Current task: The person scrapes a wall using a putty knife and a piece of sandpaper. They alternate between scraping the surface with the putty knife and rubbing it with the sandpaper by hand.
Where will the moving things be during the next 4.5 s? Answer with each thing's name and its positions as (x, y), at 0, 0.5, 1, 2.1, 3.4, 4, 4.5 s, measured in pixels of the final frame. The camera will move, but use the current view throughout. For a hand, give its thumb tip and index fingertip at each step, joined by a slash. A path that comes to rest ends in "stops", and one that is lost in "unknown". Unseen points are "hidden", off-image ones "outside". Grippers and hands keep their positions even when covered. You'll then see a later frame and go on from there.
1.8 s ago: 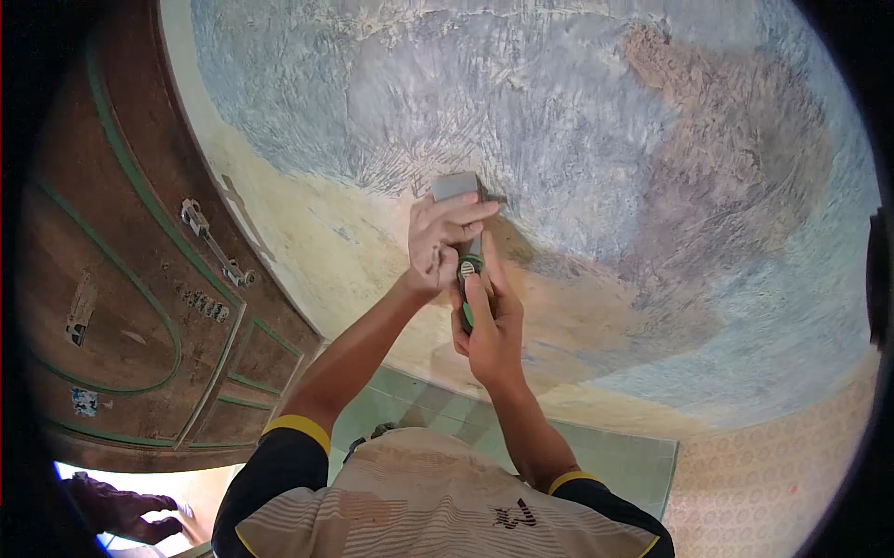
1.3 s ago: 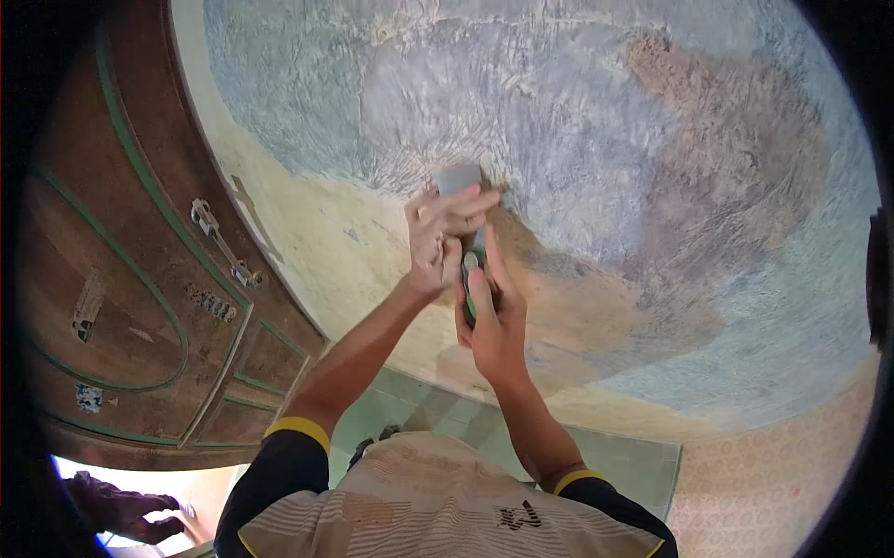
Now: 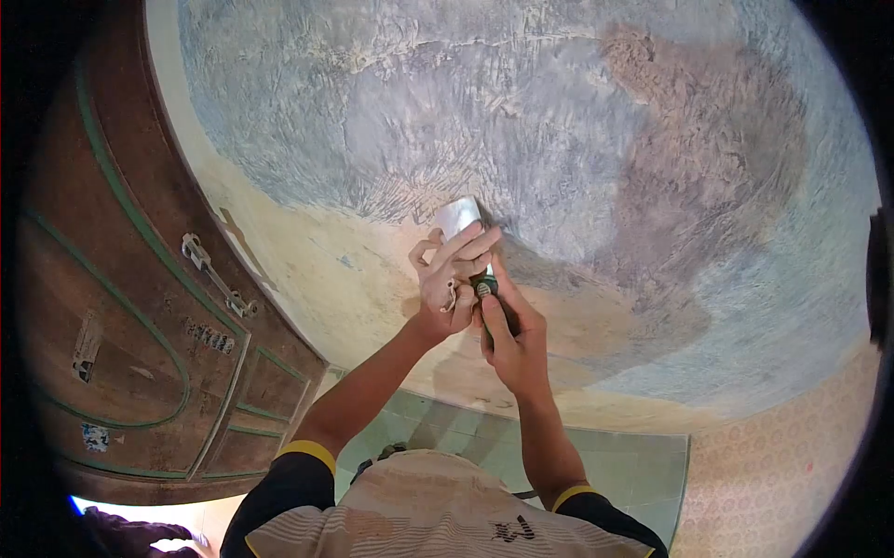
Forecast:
putty knife with green and black handle: (479, 271) (473, 251) (475, 251) (471, 251) (455, 244) (466, 281) (525, 419)
folded piece of sandpaper: (451, 296) (431, 261) (424, 258) (438, 270) (421, 270) (440, 300) (486, 402)
left hand: (467, 277)/(487, 254) (456, 261)/(483, 230) (421, 239)/(466, 224) (452, 259)/(467, 233) (449, 262)/(452, 237) (459, 290)/(459, 278) (500, 407)/(501, 408)
right hand: (487, 301)/(491, 259) (483, 290)/(489, 243) (482, 279)/(486, 233) (493, 267)/(480, 224) (479, 268)/(467, 232) (484, 301)/(468, 276) (530, 418)/(519, 420)

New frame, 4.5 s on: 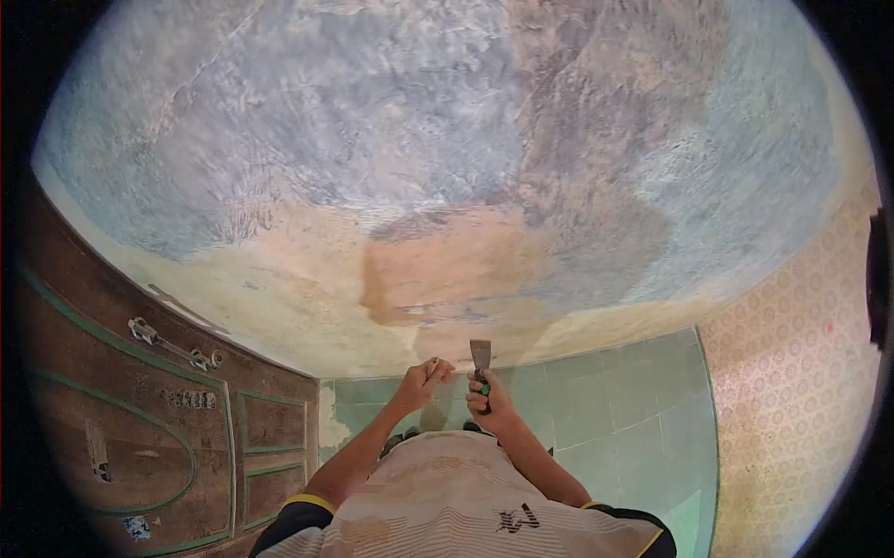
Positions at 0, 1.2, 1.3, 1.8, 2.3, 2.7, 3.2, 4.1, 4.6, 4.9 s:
putty knife with green and black handle: (481, 372) (529, 262) (529, 269) (536, 282) (533, 283) (519, 276) (512, 280) (517, 296) (524, 303) (543, 291)
folded piece of sandpaper: (432, 368) (501, 260) (504, 264) (509, 267) (509, 280) (489, 274) (483, 279) (490, 295) (503, 305) (516, 290)
left hand: (446, 369)/(450, 369) (522, 245)/(509, 274) (525, 250)/(511, 278) (531, 249)/(530, 281) (519, 260)/(527, 289) (502, 256)/(511, 276) (494, 261)/(505, 284) (496, 277)/(509, 295) (509, 287)/(517, 310) (522, 266)/(530, 295)
right hand: (486, 369)/(474, 376) (523, 278)/(512, 298) (522, 283)/(511, 300) (532, 302)/(520, 317) (543, 306)/(528, 320) (535, 300)/(527, 319) (522, 303)/(517, 318) (529, 313)/(519, 332) (537, 315)/(528, 327) (561, 320)/(560, 298)

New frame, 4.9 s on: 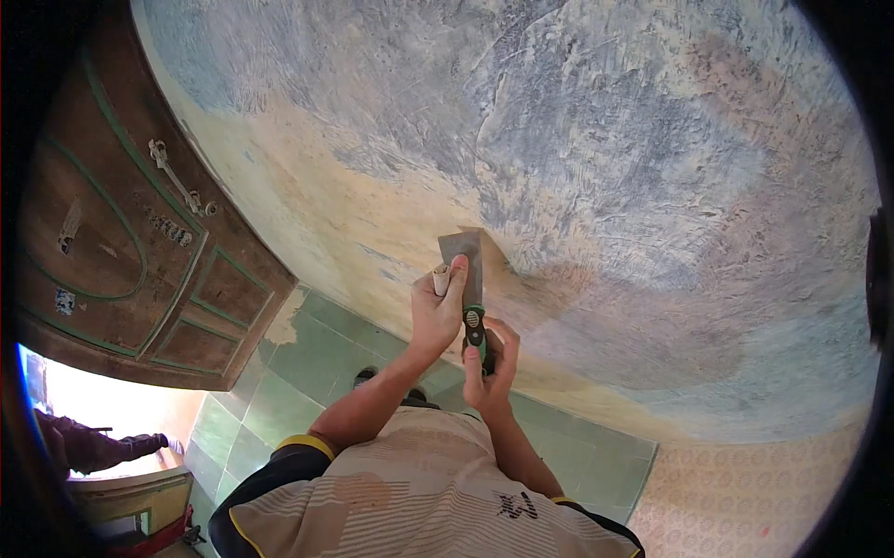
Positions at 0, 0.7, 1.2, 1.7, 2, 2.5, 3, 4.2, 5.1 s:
putty knife with green and black handle: (472, 300) (472, 282) (480, 298) (479, 298) (481, 296) (481, 298) (480, 290) (465, 271) (483, 282)
folded piece of sandpaper: (441, 280) (435, 262) (451, 278) (446, 275) (446, 275) (446, 275) (445, 266) (419, 248) (441, 256)
left hand: (462, 260)/(455, 296) (459, 243)/(460, 282) (470, 258)/(462, 294) (465, 255)/(460, 296) (467, 255)/(463, 294) (468, 255)/(466, 292) (467, 247)/(458, 283) (441, 221)/(456, 240) (468, 239)/(471, 257)
right hand: (474, 343)/(489, 320) (479, 324)/(490, 312) (495, 332)/(499, 326) (497, 329)/(497, 326) (503, 324)/(502, 322) (492, 336)/(499, 329) (491, 325)/(494, 320) (478, 311)/(487, 299) (485, 326)/(497, 315)

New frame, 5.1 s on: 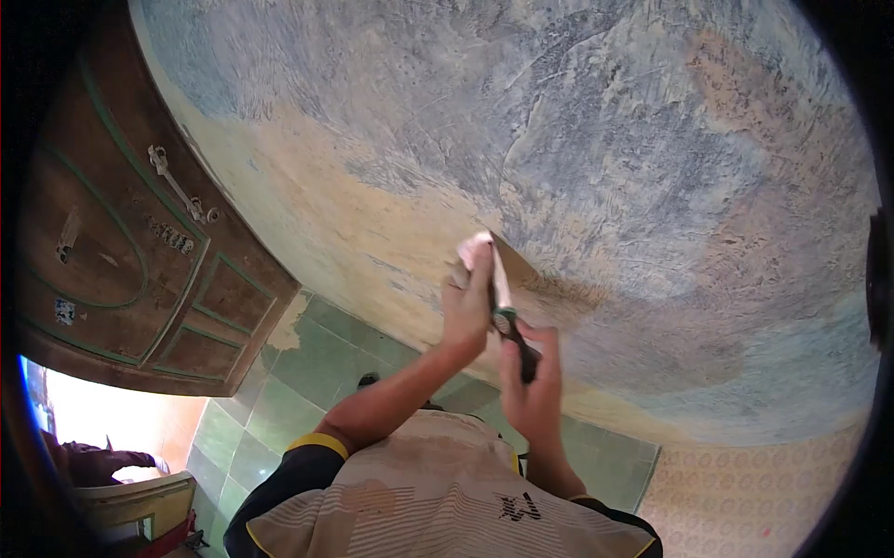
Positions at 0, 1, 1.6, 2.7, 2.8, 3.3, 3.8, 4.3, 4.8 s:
putty knife with green and black handle: (501, 301) (497, 303) (535, 352) (520, 381) (525, 385) (503, 390) (490, 389) (464, 383) (456, 420)
folded piece of sandpaper: (458, 273) (460, 266) (496, 371) (417, 205) (369, 133) (536, 181) (574, 170) (621, 182) (554, 224)
left hand: (486, 256)/(488, 274) (490, 240)/(495, 275) (484, 373)/(483, 369) (398, 219)/(417, 208) (369, 190)/(374, 171) (493, 205)/(514, 178) (518, 170)/(553, 154) (550, 159)/(585, 150) (506, 232)/(542, 239)
right hand: (506, 347)/(517, 334) (491, 349)/(504, 334) (489, 389)/(500, 391) (493, 411)/(497, 417) (500, 411)/(502, 420) (485, 415)/(486, 427) (476, 418)/(481, 423) (443, 408)/(449, 414) (430, 441)/(432, 446)

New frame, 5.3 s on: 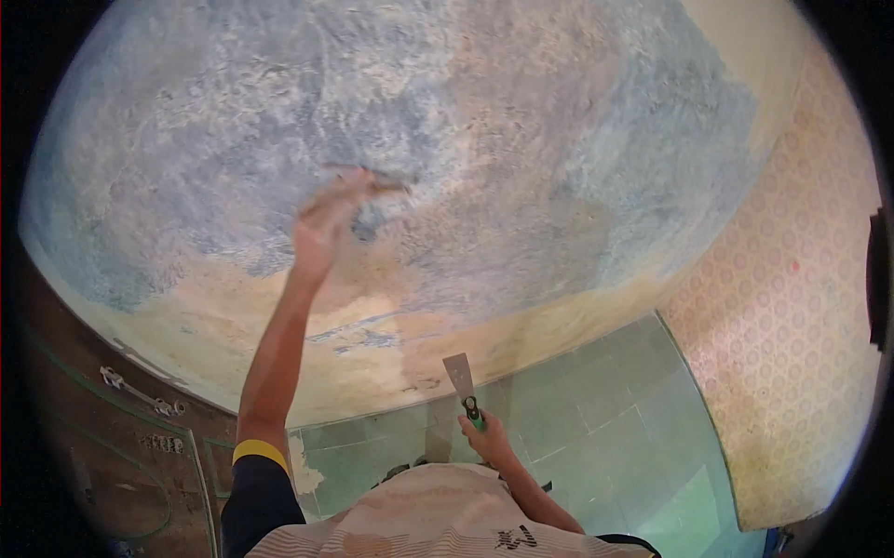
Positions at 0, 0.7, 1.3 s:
putty knife with green and black handle: (467, 393) (529, 368) (551, 371)
folded piece of sandpaper: (374, 180) (445, 136) (529, 159)
left hand: (352, 199)/(370, 188) (431, 161)/(446, 147) (517, 177)/(529, 168)
right hand: (461, 418)/(467, 424) (526, 391)/(528, 399) (548, 392)/(545, 402)

